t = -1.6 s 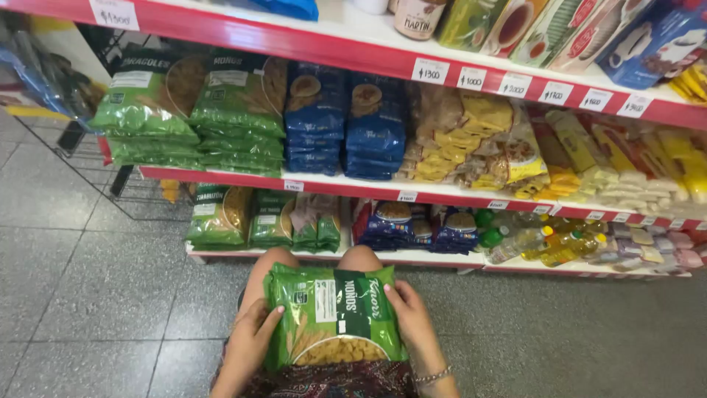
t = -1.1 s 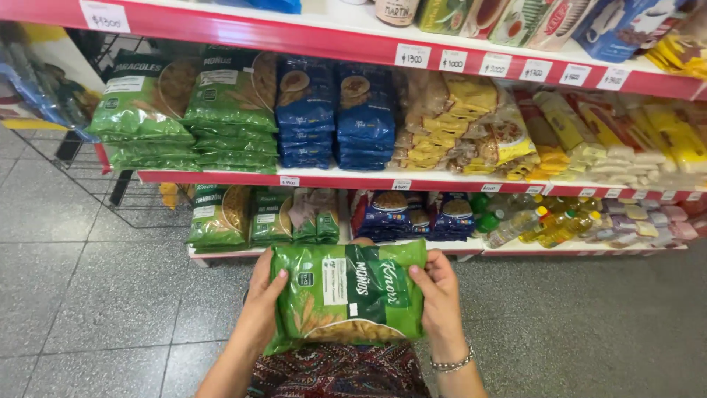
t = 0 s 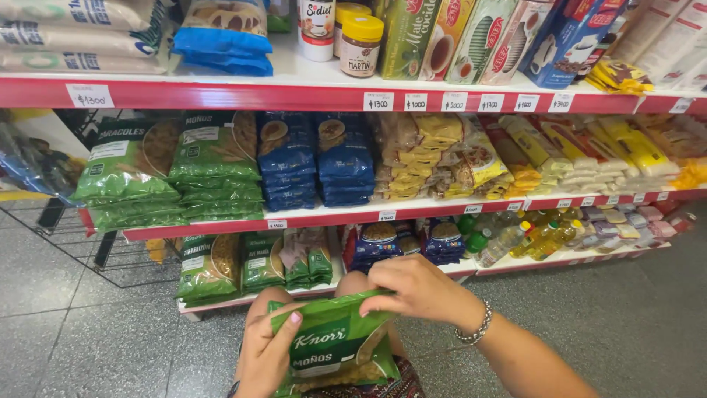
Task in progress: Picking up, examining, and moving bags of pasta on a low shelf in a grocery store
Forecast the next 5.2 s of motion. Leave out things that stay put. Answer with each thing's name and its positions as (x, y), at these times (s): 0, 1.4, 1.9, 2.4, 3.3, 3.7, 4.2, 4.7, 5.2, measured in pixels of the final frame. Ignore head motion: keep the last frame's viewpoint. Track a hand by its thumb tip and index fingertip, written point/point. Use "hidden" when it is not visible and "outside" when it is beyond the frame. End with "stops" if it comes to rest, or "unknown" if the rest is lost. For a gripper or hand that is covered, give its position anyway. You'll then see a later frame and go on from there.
green Knorr Moños pasta bag: (331, 345) (307, 331) (298, 296) (290, 278) (342, 325) (329, 322) (324, 313) (324, 312) (319, 306)
left hand: (300, 313)/(312, 305) (252, 309)/(257, 334) (301, 328)/(277, 303) (290, 300)/(289, 286) (328, 342)/(324, 302) (320, 324)/(311, 272) (276, 272)/(277, 292) (273, 268)/(290, 263) (260, 274)/(246, 246)
right hand: (360, 315)/(386, 294) (354, 292)/(353, 304) (332, 267)/(323, 238) (318, 297)/(335, 251) (363, 302)/(349, 279) (353, 287)/(349, 291) (371, 271)/(360, 264) (380, 272)/(361, 265) (322, 266)/(337, 271)

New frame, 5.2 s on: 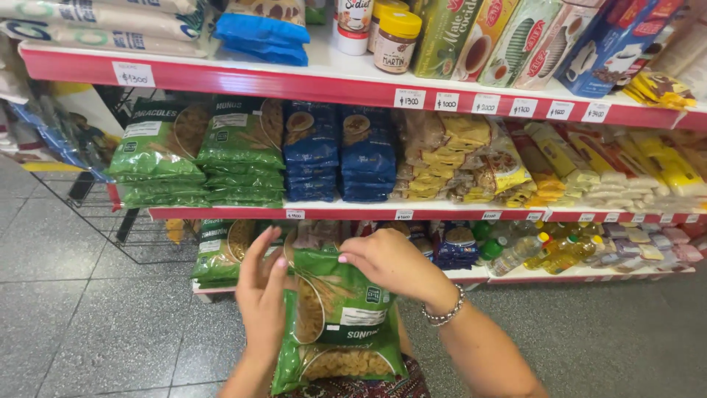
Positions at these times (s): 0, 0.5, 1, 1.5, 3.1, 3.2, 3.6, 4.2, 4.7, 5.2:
green Knorr Moños pasta bag: (337, 296) (325, 258) (325, 281) (318, 301) (239, 132) (244, 140) (238, 137) stops
green Knorr Moños pasta bag: (338, 360) (338, 360) (338, 360) (338, 360) (338, 360) (338, 360) (337, 310) (365, 322) (329, 346) (337, 316)
left hand: (281, 260)/(269, 232) (290, 304)/(316, 263) (301, 266)/(296, 262) (280, 275)/(265, 267) (247, 102)/(226, 75) (256, 109)/(236, 77) (289, 173)/(289, 154) (334, 346)/(335, 308) (325, 304)/(331, 290) (280, 280)/(292, 304)
right hand: (341, 257)/(355, 263) (388, 239)/(377, 240) (422, 292)/(390, 266) (348, 302)/(348, 272) unknown

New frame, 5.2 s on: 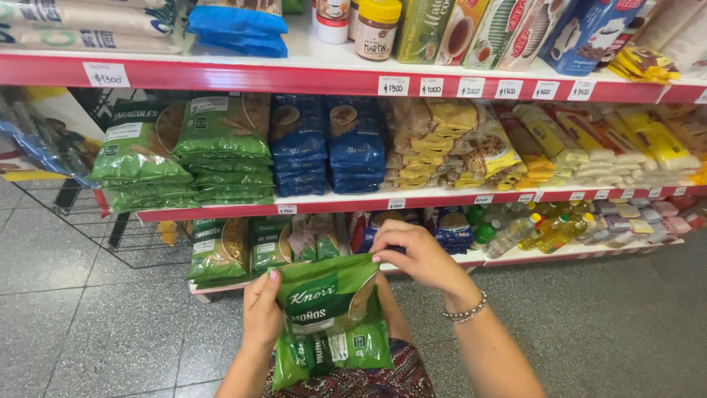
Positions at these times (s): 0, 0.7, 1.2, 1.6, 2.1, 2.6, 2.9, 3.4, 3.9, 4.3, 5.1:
green Knorr Moños pasta bag: (327, 296) (303, 275) (325, 266) (341, 289) (316, 284) (320, 285) (303, 267) (277, 261) (297, 289) (277, 246) (217, 128)
left hand: (275, 270)/(289, 293) (286, 283)/(279, 279) (285, 286)/(308, 273) (323, 286)/(315, 248) (279, 264)/(289, 251) (301, 249)/(294, 236) (311, 323)/(339, 330) (243, 257)/(239, 252) (280, 278)/(254, 257) (252, 243)/(241, 215) (205, 99)/(188, 87)
right hand: (372, 257)/(373, 260) (388, 236)/(386, 214) (361, 267)/(367, 241) (337, 289)/(319, 267) (363, 266)/(357, 257) (327, 268)/(325, 258) (330, 246)/(325, 250) (363, 288)/(332, 288) (325, 293)/(324, 269) (304, 255)/(308, 218) (247, 114)/(257, 92)

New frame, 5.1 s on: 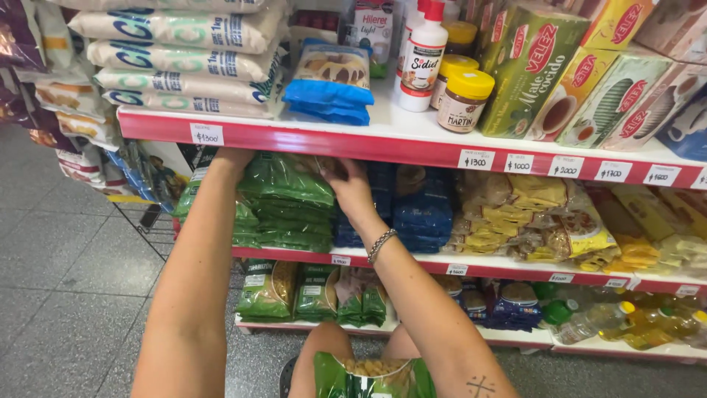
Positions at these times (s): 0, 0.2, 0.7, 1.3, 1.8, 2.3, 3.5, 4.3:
green Knorr Moños pasta bag: (287, 179) (290, 179) (296, 186) (286, 193) stops
green Knorr Moños pasta bag: (373, 379) (373, 379) (373, 379) outside outside (357, 367) outside outside
left hand: (282, 155)/(269, 142) (282, 140)/(266, 124) (293, 151)/(273, 130) (322, 377)/(314, 361) (314, 384)/(314, 393) outside/(307, 365) outside/(356, 373) outside/(348, 388)
right hand: (317, 170)/(329, 150) (323, 180)/(338, 160) (371, 308)/(367, 290) (424, 395)/outside (407, 390)/(405, 389) (439, 354)/(418, 338) outside/(394, 377) outside/(398, 378)

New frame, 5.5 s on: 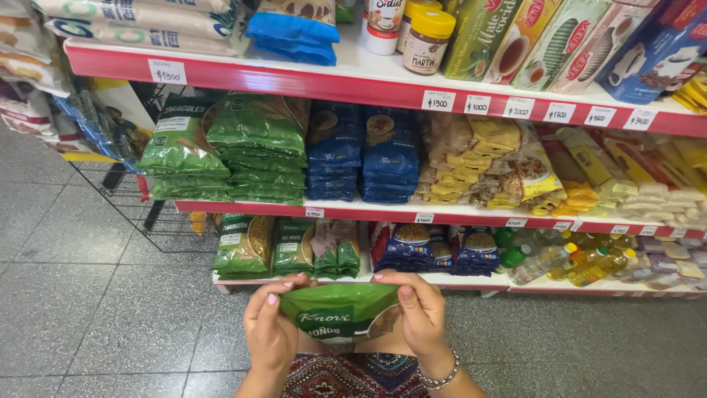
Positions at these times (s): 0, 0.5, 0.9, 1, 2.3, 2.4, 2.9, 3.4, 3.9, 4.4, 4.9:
green Knorr Moños pasta bag: (340, 315) (345, 293) (356, 331) (353, 342) (335, 311) (340, 311) (342, 330) (316, 262) (272, 152) (264, 120) (250, 125)
left hand: (277, 297)/(289, 289) (354, 342)/(319, 296) (319, 356)/(332, 283) (320, 358)/(337, 294) (291, 282)/(272, 271) (275, 281)/(279, 286) (267, 324)/(310, 303) (296, 273)/(293, 252) (247, 133)/(226, 120) (233, 78)/(222, 74) (210, 95)/(205, 87)
right hand: (403, 286)/(382, 279) (401, 241)/(380, 245) (422, 279)/(389, 259) (403, 299)/(381, 288) (397, 295)/(385, 294) (408, 284)/(387, 287) (368, 254)/(349, 274) (376, 238)/(352, 229) (317, 131)/(323, 114) (305, 84)/(314, 71) (304, 98)/(310, 88)

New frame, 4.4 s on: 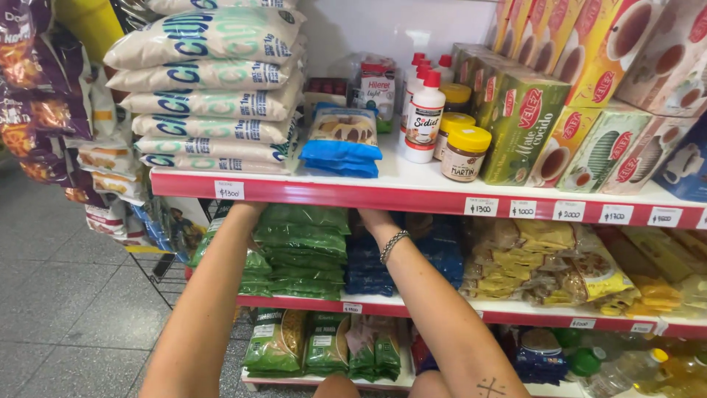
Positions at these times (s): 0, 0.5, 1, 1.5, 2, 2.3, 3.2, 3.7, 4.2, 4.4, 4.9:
green Knorr Moños pasta bag: (303, 219) (289, 224) (286, 217) stops
left hand: (278, 185)/(268, 179) (257, 199)/(252, 191) (236, 314)/(235, 297) outside/(324, 372) (350, 393)/(337, 380) (348, 391)/(338, 380) outside/(331, 388) outside/(323, 385) outside/(331, 392) outside/(326, 391) outside/(323, 393)
right hand: (341, 187)/(350, 173) (340, 198)/(346, 188) (414, 330)/(402, 316) outside/(417, 372) outside/(412, 370) outside/(412, 376) outside/(421, 395) outside/(418, 393) outside outside outside

